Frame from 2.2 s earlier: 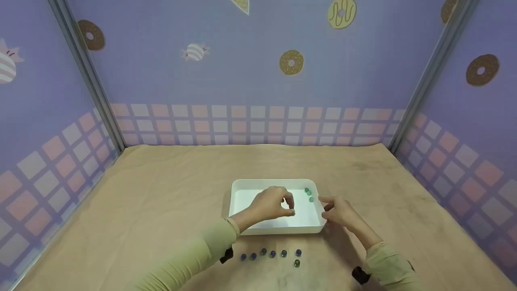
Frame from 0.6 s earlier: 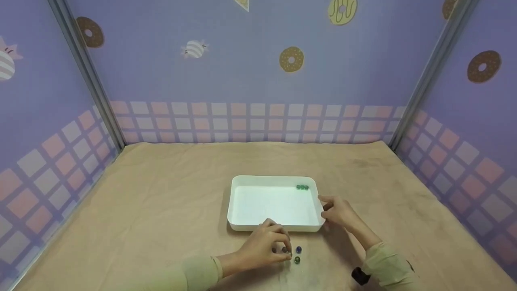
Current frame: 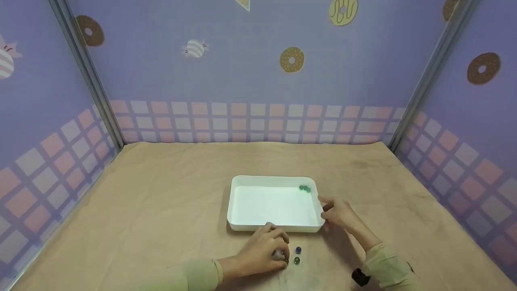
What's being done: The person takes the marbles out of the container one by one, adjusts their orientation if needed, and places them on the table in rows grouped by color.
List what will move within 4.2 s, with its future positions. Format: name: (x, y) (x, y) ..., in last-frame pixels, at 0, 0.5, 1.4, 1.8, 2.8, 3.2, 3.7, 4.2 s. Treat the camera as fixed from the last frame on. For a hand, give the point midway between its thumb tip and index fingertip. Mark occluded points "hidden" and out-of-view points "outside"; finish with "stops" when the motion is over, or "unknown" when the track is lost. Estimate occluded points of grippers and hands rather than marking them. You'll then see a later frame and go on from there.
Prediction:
left hand: (286, 257) (286, 258) (289, 243) (293, 217) (300, 165) (297, 156) (304, 168) (306, 179)

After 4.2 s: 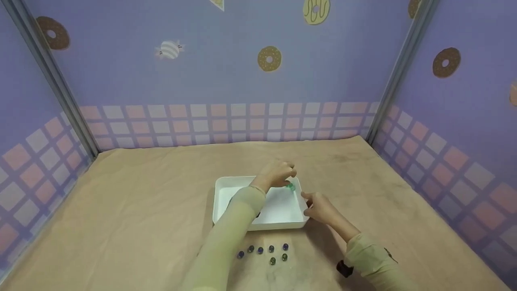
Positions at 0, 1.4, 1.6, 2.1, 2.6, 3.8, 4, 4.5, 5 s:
green glass marble: (291, 185) hidden hidden hidden hidden (283, 200) (278, 206) (268, 225) (265, 248)
left hand: (289, 177) (281, 179) (282, 181) (279, 184) (278, 187) (280, 197) (276, 203) (267, 223) (263, 244)

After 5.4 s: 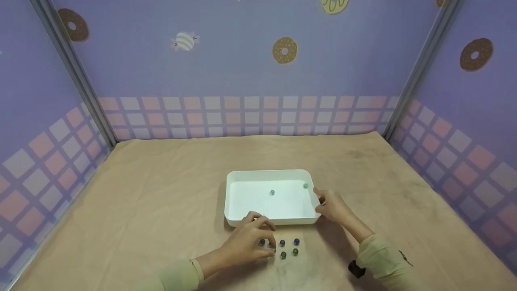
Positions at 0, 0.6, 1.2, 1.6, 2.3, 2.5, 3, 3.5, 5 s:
left hand: (273, 246) (273, 251) (272, 252) (272, 251) (274, 250) (277, 247) (277, 233) (271, 199) (264, 173)

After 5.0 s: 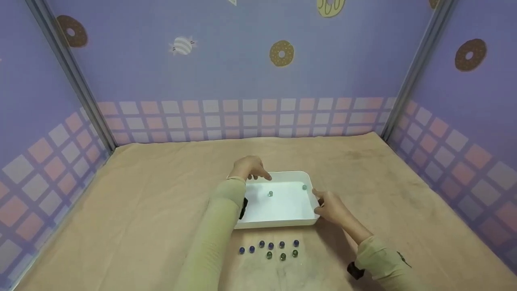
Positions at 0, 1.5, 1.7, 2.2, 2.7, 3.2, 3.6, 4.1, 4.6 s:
green glass marble: (270, 193) (270, 194) (270, 194) (267, 191) (267, 195) (267, 199) (267, 202) (261, 223) (257, 252)
left hand: (263, 175) (267, 191) (267, 190) (268, 188) (270, 189) (270, 190) (265, 199) (259, 221) (256, 249)

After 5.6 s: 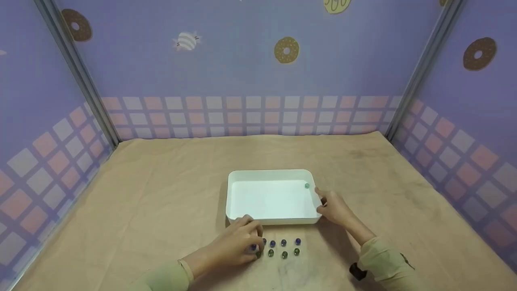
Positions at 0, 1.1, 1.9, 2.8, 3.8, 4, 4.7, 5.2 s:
left hand: (257, 250) (259, 251) (261, 210) (267, 166) (292, 166) (297, 169) (300, 178) (302, 181)

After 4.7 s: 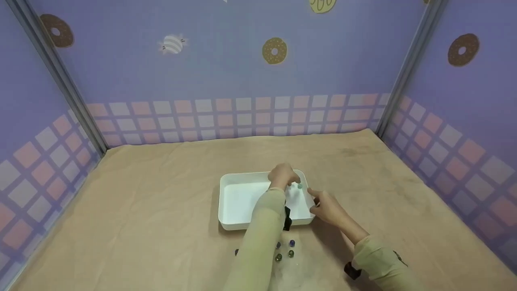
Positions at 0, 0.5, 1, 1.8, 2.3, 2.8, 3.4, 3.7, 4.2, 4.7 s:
green glass marble: (299, 186) hidden hidden hidden hidden hidden (280, 202) (270, 213) (253, 235) (243, 250)
left hand: (293, 179) (295, 182) (297, 184) (302, 180) (297, 176) (292, 182) (277, 198) (267, 210) (251, 232) (242, 247)

